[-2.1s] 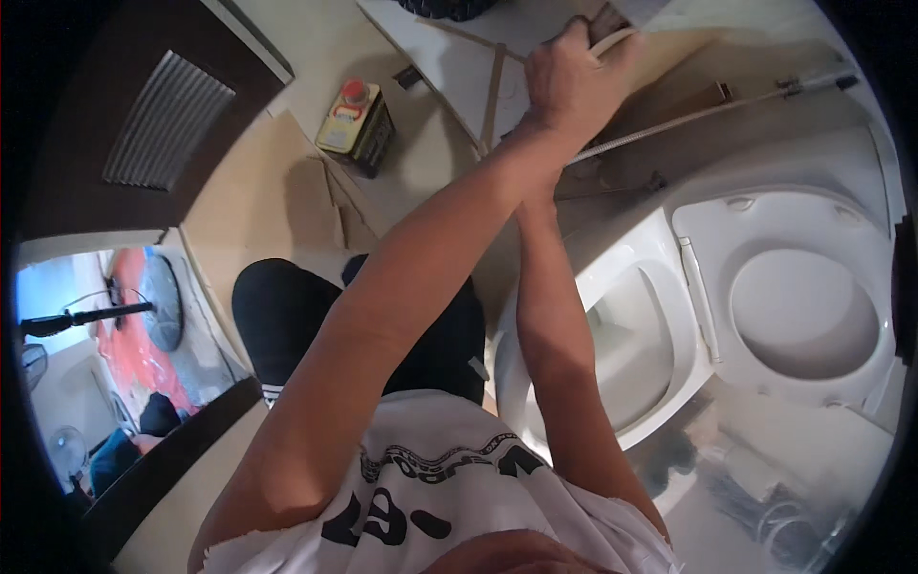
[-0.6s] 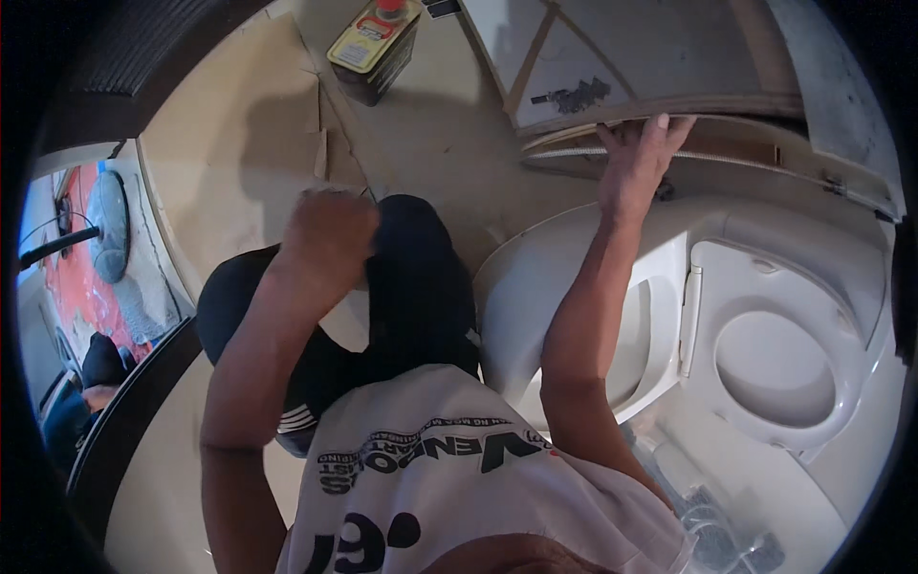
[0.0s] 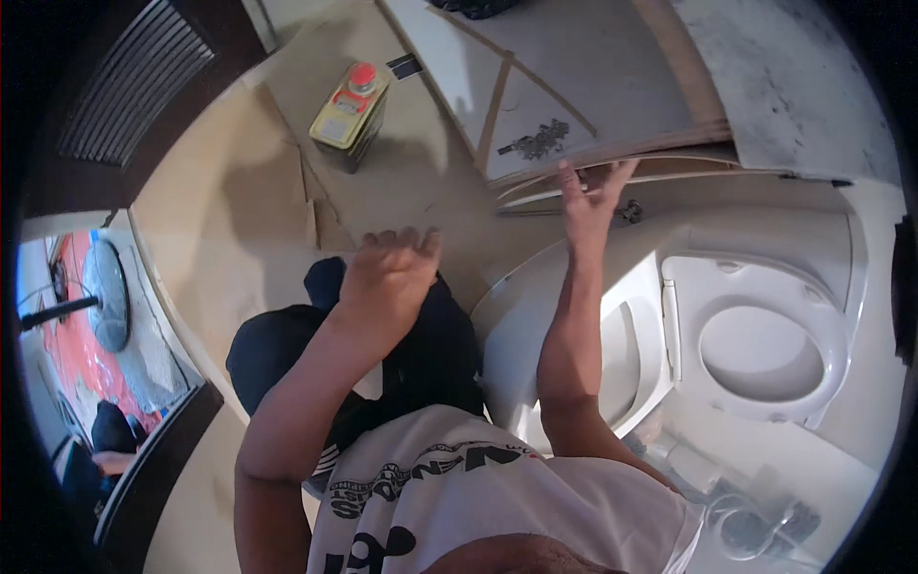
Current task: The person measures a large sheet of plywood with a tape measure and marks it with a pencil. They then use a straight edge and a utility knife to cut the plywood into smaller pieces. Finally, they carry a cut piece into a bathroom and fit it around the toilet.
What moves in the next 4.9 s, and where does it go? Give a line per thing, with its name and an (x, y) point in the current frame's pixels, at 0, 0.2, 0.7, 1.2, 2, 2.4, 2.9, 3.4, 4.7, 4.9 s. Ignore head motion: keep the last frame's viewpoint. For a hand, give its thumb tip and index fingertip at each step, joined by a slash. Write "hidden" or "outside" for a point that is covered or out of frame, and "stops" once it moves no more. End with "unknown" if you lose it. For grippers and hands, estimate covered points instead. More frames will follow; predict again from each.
thin plywood sheet: (624, 166) (641, 172) (618, 158) (656, 143) (648, 134) (646, 136) (651, 136) (621, 164) (583, 249) (540, 304)
left hand: (427, 278)/(431, 236) (422, 276)/(423, 237) (436, 291)/(435, 255) (411, 258)/(409, 216) (441, 272)/(448, 236) (447, 280)/(451, 243) (450, 280)/(454, 240) (451, 299)/(458, 263) (604, 389)/(580, 267) (523, 433)/(563, 364)
right hand: (565, 166)/(635, 153) (566, 165)/(640, 148) (566, 160)/(636, 146) (557, 162)/(625, 150) (555, 164)/(618, 147) (556, 160)/(620, 146) (562, 159)/(623, 145) (570, 161)/(632, 148) (469, 327)/(480, 311) (338, 466)/(351, 420)

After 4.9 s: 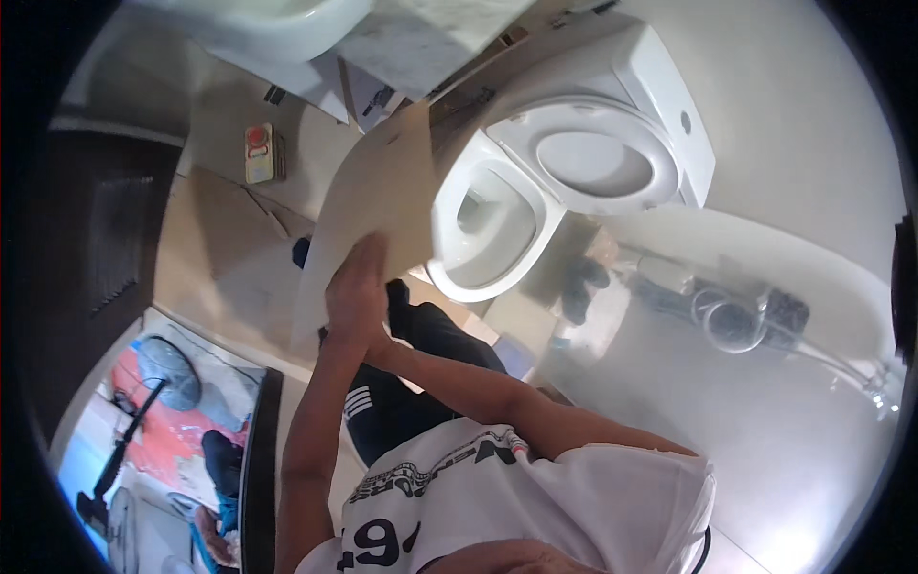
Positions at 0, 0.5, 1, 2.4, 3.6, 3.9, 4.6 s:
thin plywood sheet: (373, 215) (322, 330) (307, 347) (302, 303) (297, 292) (269, 319) (219, 382)
white toilet seat with lid: (591, 158) (590, 162) (502, 221) stops
left hand: (382, 273)/(378, 237) (312, 388)/(296, 375) (293, 418)/(281, 404) (264, 377)/(254, 363) (274, 385)/(263, 371) (276, 409)/(257, 386) (235, 442)/(235, 431)
right hand: (327, 327)/(327, 305) (644, 162)/(680, 149) (458, 335)/(482, 296) (580, 21)/(585, 28) (442, 143)/(442, 142) (460, 171)/(460, 169) (443, 265)/(445, 252)

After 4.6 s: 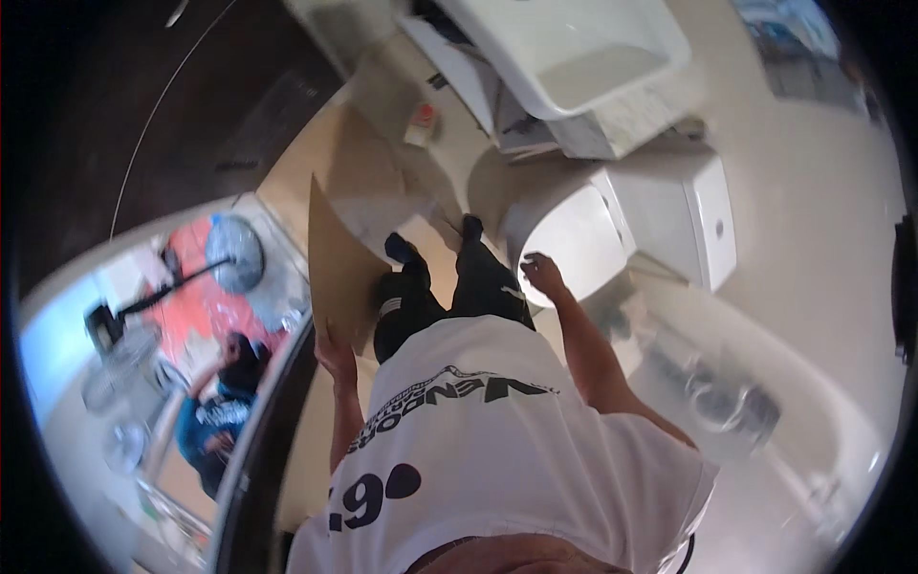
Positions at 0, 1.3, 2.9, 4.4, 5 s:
thin plywood sheet: (341, 273) (409, 238) (425, 200) (425, 325) (325, 302)
wooden batten: (609, 135) (609, 135) (558, 179) (656, 266) (656, 266)
left hand: (332, 320)/(331, 314) (383, 243)/(372, 242) (374, 219)/(369, 212) (390, 373)/(392, 348) (307, 372)/(303, 360)
right hand: (526, 264)/(528, 257) (620, 141)/(619, 141) (544, 181)/(556, 171) (608, 306)/(601, 302) (465, 266)/(473, 242)

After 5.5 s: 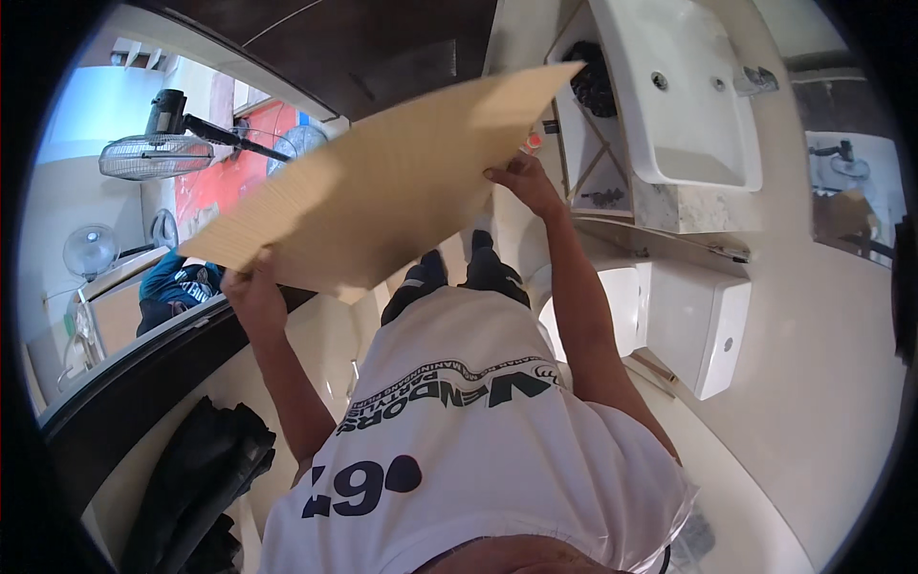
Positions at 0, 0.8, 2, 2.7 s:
thin plywood sheet: (380, 187) (472, 125) (308, 157) (277, 152)
left hand: (266, 249)/(263, 238) (370, 279)/(365, 278) (295, 224)/(265, 228) (253, 195)/(251, 183)
right hand: (489, 173)/(489, 153) (539, 164)/(539, 158) (382, 112)/(369, 108) (323, 79)/(321, 88)

